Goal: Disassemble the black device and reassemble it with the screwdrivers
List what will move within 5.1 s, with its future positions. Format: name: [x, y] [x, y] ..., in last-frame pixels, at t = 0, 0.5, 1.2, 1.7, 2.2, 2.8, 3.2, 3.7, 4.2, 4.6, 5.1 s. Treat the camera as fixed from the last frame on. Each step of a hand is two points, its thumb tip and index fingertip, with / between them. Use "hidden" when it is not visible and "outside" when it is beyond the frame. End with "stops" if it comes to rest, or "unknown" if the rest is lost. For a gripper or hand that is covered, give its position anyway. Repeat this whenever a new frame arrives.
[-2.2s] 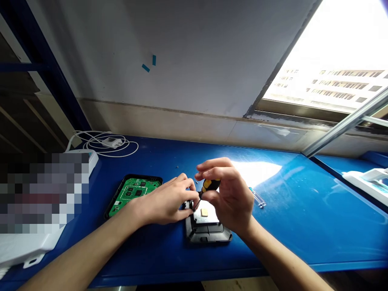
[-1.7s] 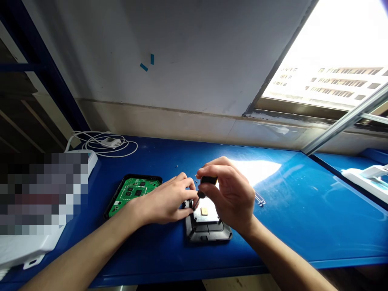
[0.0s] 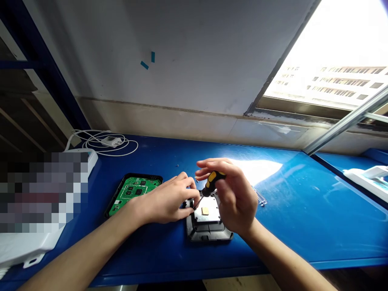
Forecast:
black and yellow screwdriver: [210, 185] [212, 182] [214, 181] [213, 183] [212, 182] [237, 158] [235, 159] [240, 159] [244, 159] [230, 171] [221, 171]
left hand: [191, 210]/[194, 210] [191, 209]/[194, 210] [191, 210]/[194, 210] [190, 209]/[195, 210] [191, 209]/[194, 208] [191, 210]/[195, 208] [193, 209]/[203, 200] [221, 199]/[216, 185] [212, 198]/[211, 185] [200, 223]/[199, 200] [201, 218]/[202, 204]
right hand: [215, 177]/[205, 164] [211, 181]/[209, 165] [215, 178]/[215, 159] [227, 178]/[216, 161] [210, 182]/[214, 164] [245, 147]/[249, 137] [243, 147]/[245, 142] [250, 146]/[247, 141] [248, 145]/[249, 138] [227, 162]/[224, 156] [224, 162]/[226, 156]

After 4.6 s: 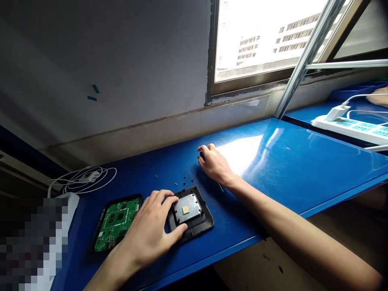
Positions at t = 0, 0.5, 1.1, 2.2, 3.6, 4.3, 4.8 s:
black and yellow screwdriver: [205, 163] [193, 166] [174, 171] stops
metal plate with yellow pad: [187, 209] [187, 209] [186, 208] [181, 199] [171, 190] [171, 196] [166, 192]
left hand: [182, 223]/[179, 202] [182, 219]/[180, 205] [181, 216]/[181, 202] [173, 208]/[175, 192] [168, 194]/[165, 179] [173, 201]/[168, 182] [166, 199]/[161, 179]
right hand: [200, 156]/[197, 151] [196, 157]/[198, 151] [183, 170]/[184, 167] [186, 212]/[178, 189] [178, 200]/[171, 179] [171, 215]/[166, 180] [175, 204]/[169, 178]

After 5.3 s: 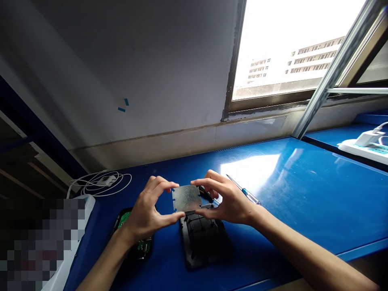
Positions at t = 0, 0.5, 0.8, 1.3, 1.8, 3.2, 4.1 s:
metal plate with yellow pad: [186, 199] [187, 204] [185, 208] [192, 211] [186, 203] [203, 226] [203, 227]
left hand: [179, 209]/[180, 188] [181, 208]/[183, 190] [184, 210]/[187, 194] [193, 219]/[191, 195] [184, 212]/[183, 191] [199, 237]/[197, 221] [200, 240]/[196, 224]
right hand: [196, 210]/[191, 186] [192, 217]/[190, 190] [188, 225]/[186, 194] [187, 225]/[183, 198] [194, 214]/[189, 189] [199, 182]/[199, 174] [199, 191]/[197, 180]

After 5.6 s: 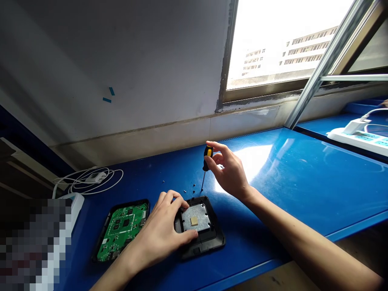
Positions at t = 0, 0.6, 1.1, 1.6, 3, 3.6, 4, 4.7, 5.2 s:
black and yellow screwdriver: [207, 162] [205, 167] [203, 170] [204, 170] [207, 169] [207, 169] [206, 170] [209, 169] [209, 168]
small black screw: [201, 192] [201, 206] [198, 209] [198, 207] [202, 206] stops
left hand: [193, 231]/[189, 214] [191, 222]/[188, 208] [191, 220]/[191, 210] [190, 220]/[191, 210] [194, 226]/[199, 212] [196, 230]/[199, 212] stops

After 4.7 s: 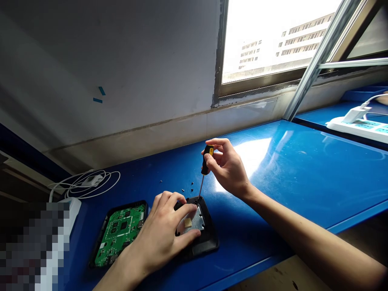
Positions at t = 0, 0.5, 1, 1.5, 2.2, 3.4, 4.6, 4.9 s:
black and yellow screwdriver: [206, 167] [205, 166] [204, 166] [204, 166] [204, 167] [198, 176] [195, 178] [194, 178]
small black screw: [198, 203] [199, 203] [198, 203] [198, 204] [198, 205] [194, 206] [190, 205] [191, 205]
right hand: [204, 154]/[206, 145] [203, 154]/[205, 146] [202, 155]/[204, 146] [202, 153]/[205, 147] [201, 154]/[204, 147] [202, 172]/[188, 155] [200, 170]/[186, 154] [187, 179]/[183, 161]

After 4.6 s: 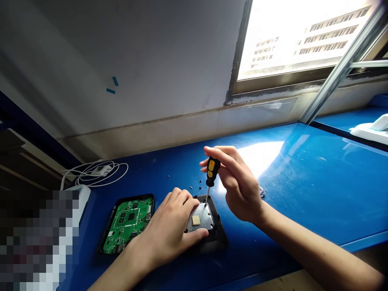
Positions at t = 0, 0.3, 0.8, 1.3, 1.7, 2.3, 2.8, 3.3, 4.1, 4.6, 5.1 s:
black and yellow screwdriver: [211, 176] [210, 177] [210, 177] [209, 177] [210, 179] [210, 178] [209, 177] [207, 177] [208, 180] [213, 178] [216, 164]
right hand: [216, 169]/[203, 151] [202, 177]/[200, 158] [213, 170]/[201, 151] [214, 167]/[199, 150] [218, 167]/[200, 153] [202, 175]/[198, 158] [200, 176]/[200, 156] [209, 169]/[200, 152] [206, 176]/[197, 161] [210, 177]/[207, 155] [215, 161]/[216, 143]

